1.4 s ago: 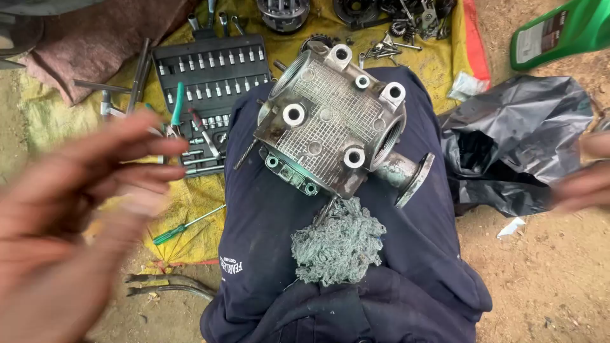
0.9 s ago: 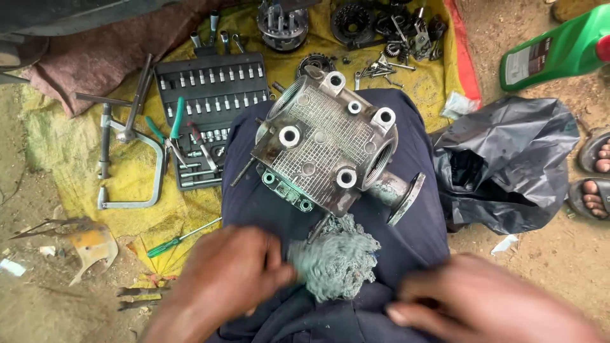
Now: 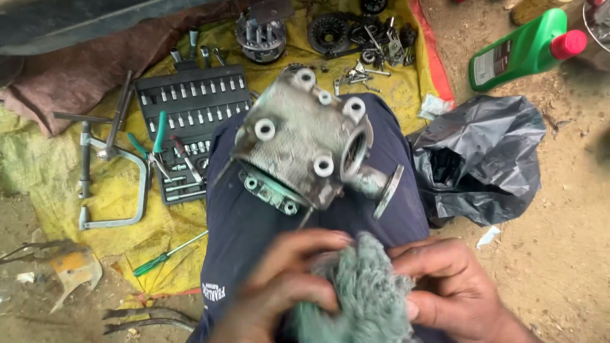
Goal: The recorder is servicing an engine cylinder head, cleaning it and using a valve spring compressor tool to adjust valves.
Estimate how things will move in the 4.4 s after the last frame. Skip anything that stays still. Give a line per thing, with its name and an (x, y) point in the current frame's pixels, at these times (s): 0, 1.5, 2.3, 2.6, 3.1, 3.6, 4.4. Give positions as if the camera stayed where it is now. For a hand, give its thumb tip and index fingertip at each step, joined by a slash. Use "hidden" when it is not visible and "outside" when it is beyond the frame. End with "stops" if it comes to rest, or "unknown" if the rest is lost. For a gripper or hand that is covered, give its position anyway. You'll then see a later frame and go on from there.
metal engine cylinder head: (303, 141) (303, 141) (320, 140) (300, 147) (251, 155) (312, 110) (315, 85)
grey-green cotton waste rag: (357, 293) (330, 253) (322, 245) stops
steel engine valve: hidden hidden hidden hidden (297, 262) (253, 210) (262, 181)
left hand: (346, 339)/(340, 305) (325, 277)/(353, 239) (373, 168)/(307, 92) (304, 145)/(255, 76) (143, 113)/(203, 103) (183, 94)/(245, 76) (211, 100)/(268, 87)
right hand: (379, 315)/(371, 293) (432, 150)/(438, 144) (423, 185)/(423, 177) (440, 211)/(432, 195) (405, 325)/(391, 339) (301, 240)/(297, 231) (292, 184)/(290, 176)

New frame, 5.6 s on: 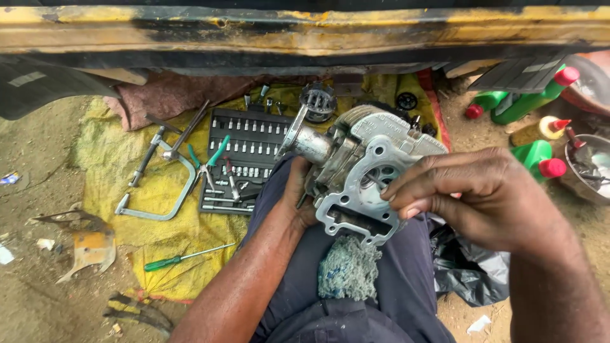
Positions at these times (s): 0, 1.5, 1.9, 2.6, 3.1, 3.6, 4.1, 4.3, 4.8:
metal engine cylinder head: (374, 171) (364, 189) (354, 190) stops
grey-green cotton waste rag: (348, 270) (348, 270) (358, 279) (443, 298) (323, 292) (346, 320) (351, 316) (345, 314) (351, 287)
dark coiled valve spring: hidden hidden hidden hidden (479, 250) (467, 223) (477, 232) (446, 226) (392, 215)
left hand: (316, 148)/(351, 153) (389, 216)/(381, 160) (359, 315)/(367, 285) (467, 323)/(470, 275) (340, 265)/(351, 256) (359, 315)/(359, 304) (355, 304)/(355, 295) (351, 303)/(348, 298) (355, 320)/(343, 312)
right hand: (402, 211)/(396, 207) (450, 273)/(443, 271) (419, 256)/(431, 256) (455, 302)/(437, 280) (498, 267)/(485, 263) (476, 245)/(512, 218) (486, 257)/(544, 231) (503, 280)/(562, 262) (391, 231)/(411, 212)

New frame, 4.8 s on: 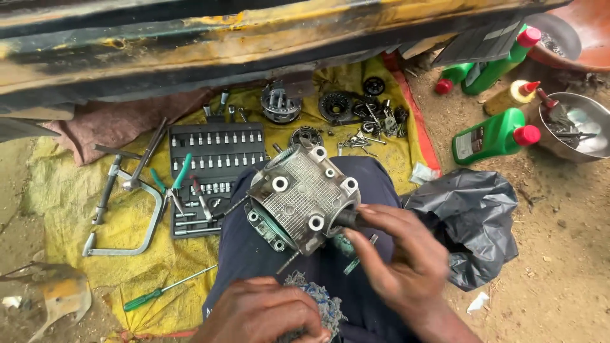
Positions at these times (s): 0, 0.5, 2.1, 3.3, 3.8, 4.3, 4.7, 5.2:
metal engine cylinder head: (303, 198) (303, 198) (303, 198) (303, 198) (303, 198) (303, 198) (303, 198) (306, 180)
grey-green cotton waste rag: (315, 303) (301, 300) (299, 302) (356, 321) (352, 299) (353, 294) (331, 278) (331, 278)
small round spring retainer: hidden hidden hidden hidden (456, 229) (401, 206) (351, 185) hidden
left hand: (322, 340)/(310, 331) (272, 267)/(259, 266) (285, 324)/(288, 310) (337, 338)/(327, 323) (308, 324)/(330, 311) (294, 314)/(319, 305) (277, 292)/(289, 269) (314, 243)/(302, 136)
right hand: (350, 235)/(366, 212) (378, 230)/(383, 222) (410, 166)/(405, 162) (386, 318)/(375, 308) (460, 245)/(447, 220) unknown

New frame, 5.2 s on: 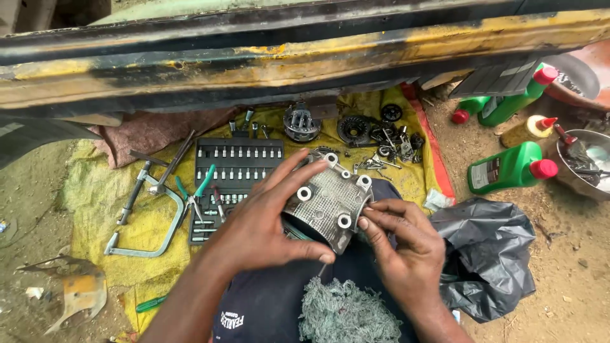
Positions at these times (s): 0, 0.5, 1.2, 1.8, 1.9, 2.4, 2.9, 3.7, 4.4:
metal engine cylinder head: (324, 200) (346, 212) (338, 208) (319, 209) (322, 208) (326, 203) (331, 204) stops
left hand: (330, 261)/(324, 160) (377, 265)/(339, 183) (360, 262)/(329, 183) (339, 258)/(310, 185) (342, 258)/(312, 185) (346, 255)/(316, 181) (351, 257)/(323, 183) (350, 260)/(325, 186) (352, 260)/(328, 186)
right hand: (365, 223)/(367, 210) (386, 219)/(388, 209) (398, 205)/(399, 199) (373, 199)/(371, 195) (369, 196)/(367, 193) (375, 195)/(374, 196) (402, 211)/(399, 202) (376, 212)/(380, 201) (403, 201)/(405, 193)

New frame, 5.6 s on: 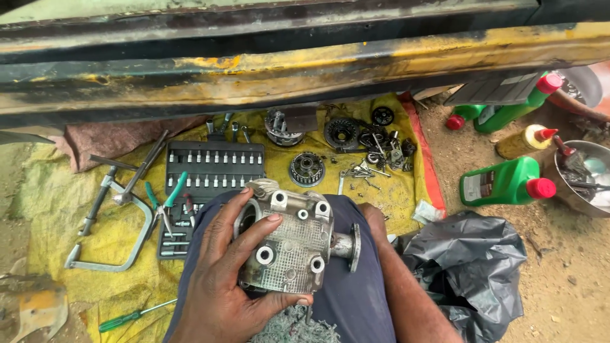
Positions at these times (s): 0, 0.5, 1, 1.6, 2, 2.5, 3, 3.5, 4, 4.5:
metal engine cylinder head: (288, 243) (287, 245) (288, 246) (292, 251) (291, 254) (291, 256) (286, 259) (276, 255) stops
C-shaped valve spring compressor: (112, 221) (112, 221) (112, 221) (112, 221) (112, 221) (112, 221) (112, 221) (111, 226) (116, 224) (92, 226)
long steel T-handle wrench: (145, 165) (145, 165) (145, 165) (145, 165) (145, 165) (145, 165) (145, 165) (145, 165) (145, 169) (128, 167)
left hand: (308, 303)/(276, 217) (306, 308)/(278, 219) (308, 307)/(280, 219) (312, 312)/(286, 223) (311, 316)/(287, 229) (312, 318)/(287, 230) (307, 321)/(276, 229) (149, 203)/(146, 205) (154, 201)/(150, 222) (109, 206)/(111, 231)
right hand: (351, 213)/(350, 218) (346, 211)/(345, 214) (367, 208)/(368, 203) (369, 259)/(369, 245) (353, 256)/(365, 246) (346, 258)/(355, 255) (341, 287)/(337, 241) outside (325, 336)/(327, 333) outside

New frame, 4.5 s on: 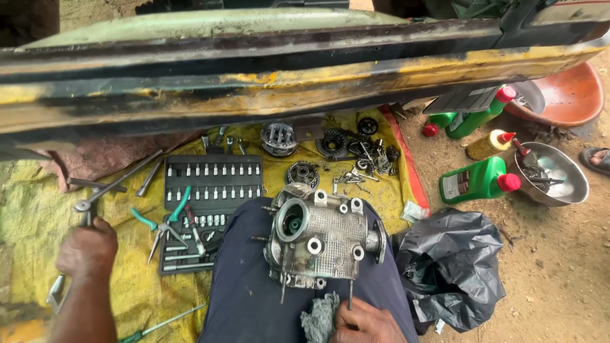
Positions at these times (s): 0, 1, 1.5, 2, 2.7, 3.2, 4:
grey-green cotton waste rag: (321, 319) hidden hidden hidden outside outside outside
C-shaped valve spring compressor: (78, 243) outside outside outside outside outside outside
long steel T-handle wrench: (122, 178) hidden hidden outside stops
left hand: (97, 221)/(100, 247) outside outside outside outside outside outside
right hand: (334, 342)/(343, 340) outside/(3, 266) outside unknown

